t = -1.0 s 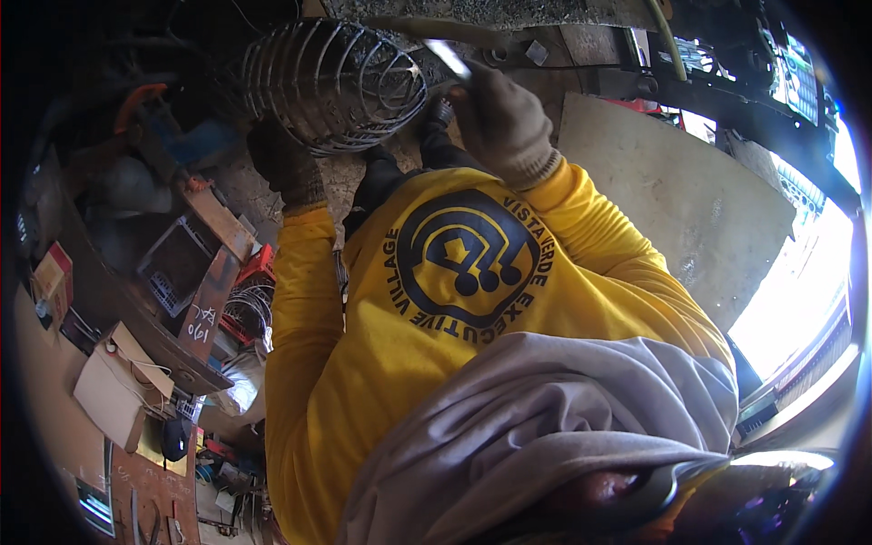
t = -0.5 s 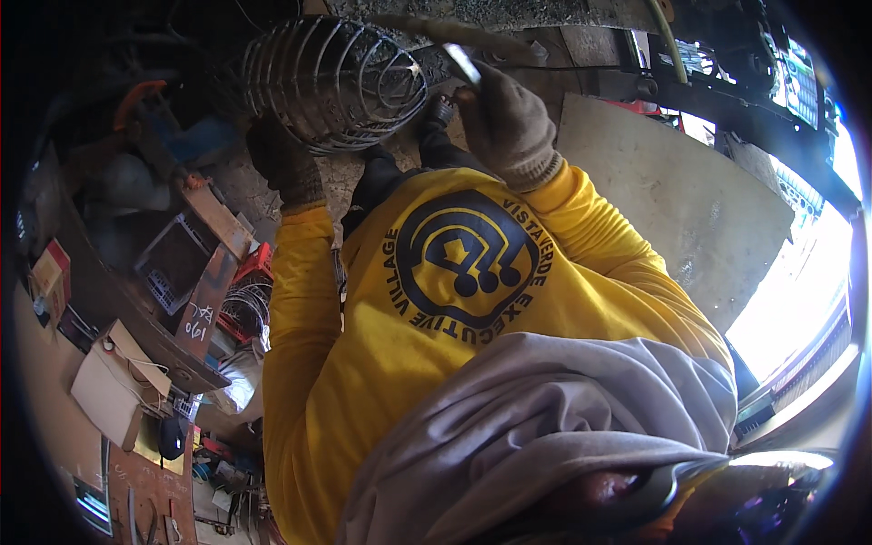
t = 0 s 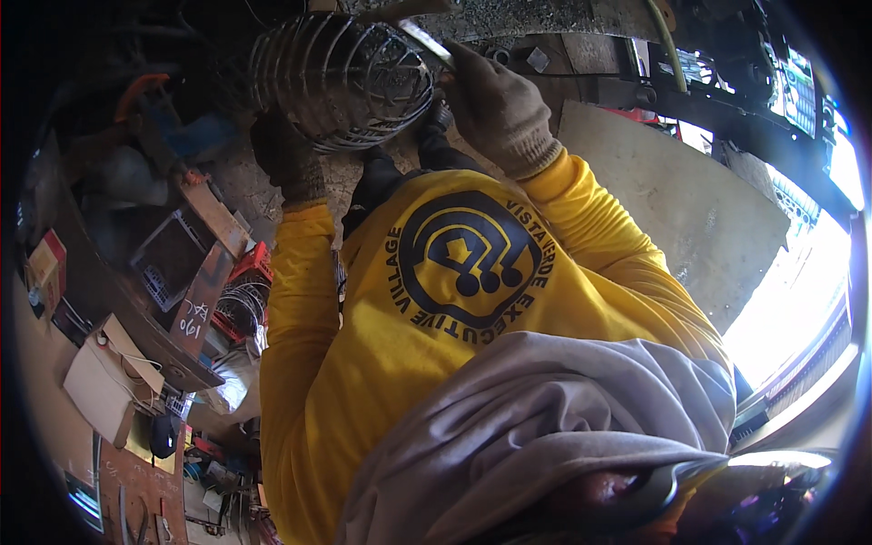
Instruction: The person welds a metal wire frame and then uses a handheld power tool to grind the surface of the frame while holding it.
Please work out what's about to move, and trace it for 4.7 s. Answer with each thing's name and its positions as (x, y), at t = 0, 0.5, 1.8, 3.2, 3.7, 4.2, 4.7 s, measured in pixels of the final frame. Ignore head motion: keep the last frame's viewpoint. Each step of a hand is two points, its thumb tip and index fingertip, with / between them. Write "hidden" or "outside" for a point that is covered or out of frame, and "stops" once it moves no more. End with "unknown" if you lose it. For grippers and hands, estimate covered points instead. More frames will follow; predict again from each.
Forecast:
metal chipping hammer: (420, 34) (421, 36) (435, 44) (427, 31) (464, 60) (485, 48) (469, 64)
right hand: (447, 83)/(451, 48) (451, 77)/(457, 42) (452, 80)/(455, 46) (458, 67)/(459, 37) (480, 94)/(485, 65) (484, 90)/(492, 56) (485, 98)/(489, 62)

